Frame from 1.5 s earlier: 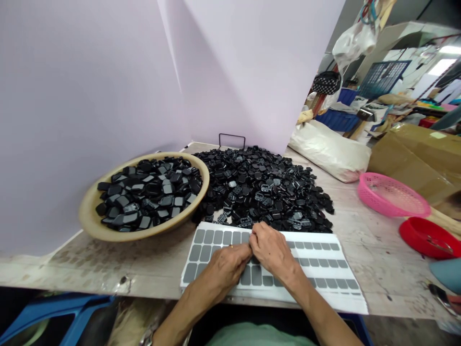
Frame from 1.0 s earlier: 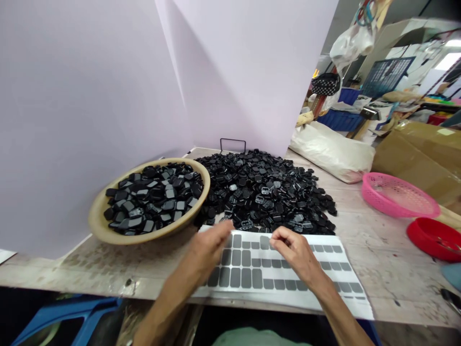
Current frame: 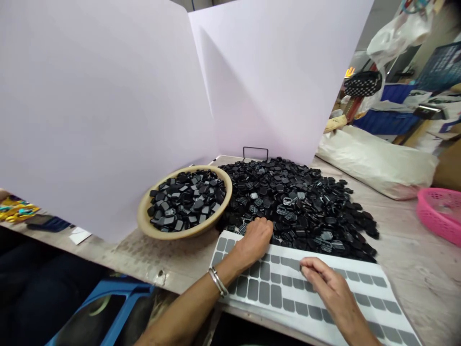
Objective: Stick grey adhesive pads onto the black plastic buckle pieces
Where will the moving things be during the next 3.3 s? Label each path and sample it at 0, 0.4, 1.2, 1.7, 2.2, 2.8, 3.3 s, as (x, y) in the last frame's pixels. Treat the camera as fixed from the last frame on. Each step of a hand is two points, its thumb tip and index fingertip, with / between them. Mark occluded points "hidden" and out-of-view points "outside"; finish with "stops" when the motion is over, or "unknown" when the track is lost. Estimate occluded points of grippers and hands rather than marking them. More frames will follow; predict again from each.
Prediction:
black plastic buckle piece: hidden (282, 253) (293, 267) (292, 268) (294, 273) hidden hidden
grey adhesive pad: (295, 264) (282, 291) (295, 264) (292, 267) (294, 272) hidden hidden
small metal blade tool: (302, 268) (289, 292) (305, 269) hidden hidden (297, 270) (301, 266)
left hand: (263, 232)/(271, 235) (281, 249)/(278, 247) (303, 281)/(297, 264) (305, 281)/(298, 263) (295, 263)/(295, 266) (200, 183)/(196, 172) (247, 272)/(244, 245)
right hand: (303, 268)/(299, 267) (293, 285)/(281, 261) (311, 271)/(300, 264) (309, 272)/(298, 270) (304, 275)/(294, 275) (306, 274)/(299, 271) (310, 271)/(301, 269)

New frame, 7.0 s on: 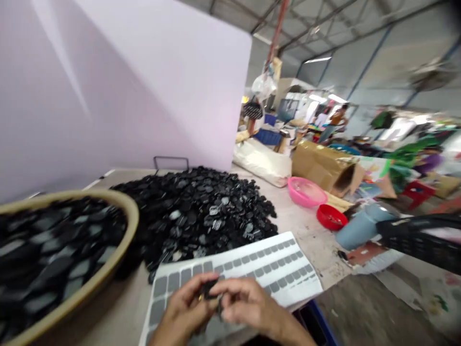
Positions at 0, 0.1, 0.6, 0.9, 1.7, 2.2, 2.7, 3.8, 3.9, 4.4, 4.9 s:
black plastic buckle piece: (210, 289) (221, 290) (247, 287) (240, 289) (233, 292) (233, 293) (228, 293) hidden hidden hidden hidden
grey adhesive pad: hidden (229, 308) (246, 285) (240, 288) (233, 290) (233, 292) (228, 292) hidden hidden hidden hidden
grey adhesive pad: (208, 267) (208, 267) (208, 267) (208, 267) (208, 267) (208, 267) (208, 267) hidden hidden (207, 269) (223, 271)
right hand: (224, 317)/(210, 296) (238, 302)/(226, 291) (262, 283)/(252, 281) (255, 285)/(246, 286) (246, 285)/(236, 290) (244, 285)/(235, 294) (242, 285)/(233, 294) (224, 262)/(223, 268) (222, 263)/(221, 269) (216, 260)/(218, 268) (232, 266)/(231, 274)

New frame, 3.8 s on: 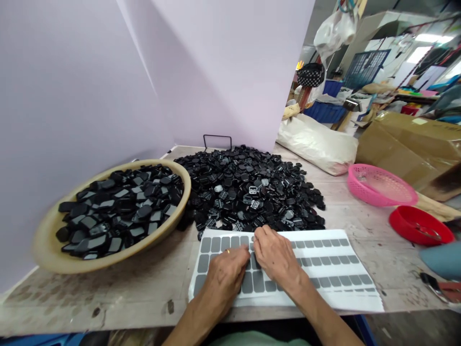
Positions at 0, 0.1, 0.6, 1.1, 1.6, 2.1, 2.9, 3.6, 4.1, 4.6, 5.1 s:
black plastic buckle piece: hidden hidden hidden hidden hidden hidden (218, 256) (253, 267) stops
grey adhesive pad: hidden hidden (242, 240) (257, 246) (256, 251) (257, 252) (268, 261) (253, 264) stops
small metal blade tool: hidden hidden hidden (263, 246) (263, 252) (264, 252) (275, 259) (263, 266) stops
left hand: (244, 260)/(249, 268) (244, 262)/(248, 270) (243, 264)/(249, 271) (173, 215)/(174, 200) (202, 236)/(208, 237) (196, 244)/(201, 245) (226, 262)/(221, 245) (261, 279)/(257, 259) stops
right hand: (259, 238)/(257, 242) (257, 238)/(255, 243) (251, 234)/(252, 242) (267, 244)/(265, 251) (265, 250)/(262, 254) (266, 251)/(263, 256) (280, 259)/(272, 257) (270, 268)/(259, 264) stops

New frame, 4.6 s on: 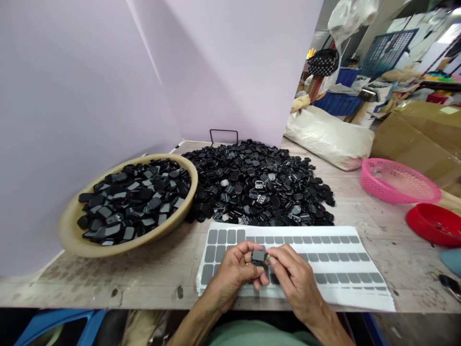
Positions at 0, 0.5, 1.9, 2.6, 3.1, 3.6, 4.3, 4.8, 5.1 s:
grey adhesive pad: hidden hidden hidden (272, 241) (270, 241) (274, 242) (264, 252) stops
small metal blade tool: (268, 258) (267, 258) hidden hidden (276, 242) (281, 244) (273, 253) stops
left hand: (267, 271)/(263, 251) (266, 269)/(263, 251) (254, 273)/(265, 281) (204, 221)/(216, 216) (219, 191)/(224, 186) (224, 184)/(229, 182) (267, 265)/(265, 247) stops
right hand: (276, 260)/(265, 256) (274, 261)/(262, 256) (274, 249)/(272, 254) (277, 242)/(277, 247) (279, 242)/(276, 245) (285, 244)/(280, 247) (282, 257)/(271, 250) (279, 258)/(267, 250) (279, 257)/(267, 251)

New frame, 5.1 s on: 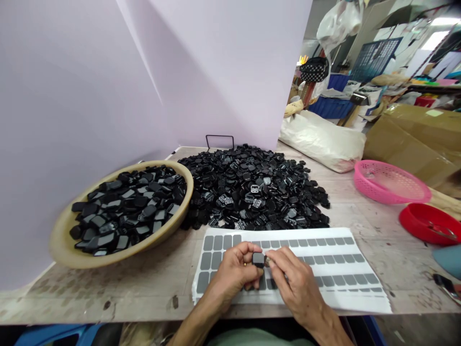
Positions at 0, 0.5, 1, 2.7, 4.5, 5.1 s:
grey adhesive pad: (259, 280) (259, 280) (259, 280) (270, 254) hidden (263, 257)
small metal blade tool: (267, 259) (265, 260) (270, 250) (276, 255) hidden (271, 258)
left hand: (263, 272)/(262, 252) (265, 269)/(260, 253) (247, 249)/(249, 249) (185, 202)/(188, 192) unknown
right hand: (274, 263)/(263, 256) (273, 264)/(262, 259) (280, 255)/(270, 254) (279, 257)/(276, 254) (268, 283)/(254, 261) (279, 262)/(268, 256)

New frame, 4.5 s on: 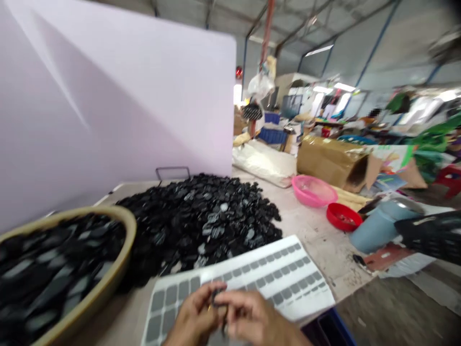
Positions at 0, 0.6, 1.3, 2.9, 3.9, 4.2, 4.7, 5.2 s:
black plastic buckle piece: (215, 297) (223, 303) (223, 306) hidden hidden hidden hidden hidden
black plastic buckle piece: hidden hidden hidden hidden hidden (209, 288) (209, 295) (214, 311)
grey adhesive pad: hidden hidden hidden (207, 294) (222, 297) (218, 322) (220, 327) (221, 332)
small metal blade tool: hidden (232, 298) (231, 303) hidden (228, 293) (224, 316) (226, 320) (228, 323)
right hand: (229, 330)/(214, 308) (240, 298)/(230, 296) (240, 303)/(229, 306) (217, 287)/(222, 297) (231, 287)/(224, 287) (225, 307)/(215, 287) (232, 317)/(221, 294) unknown

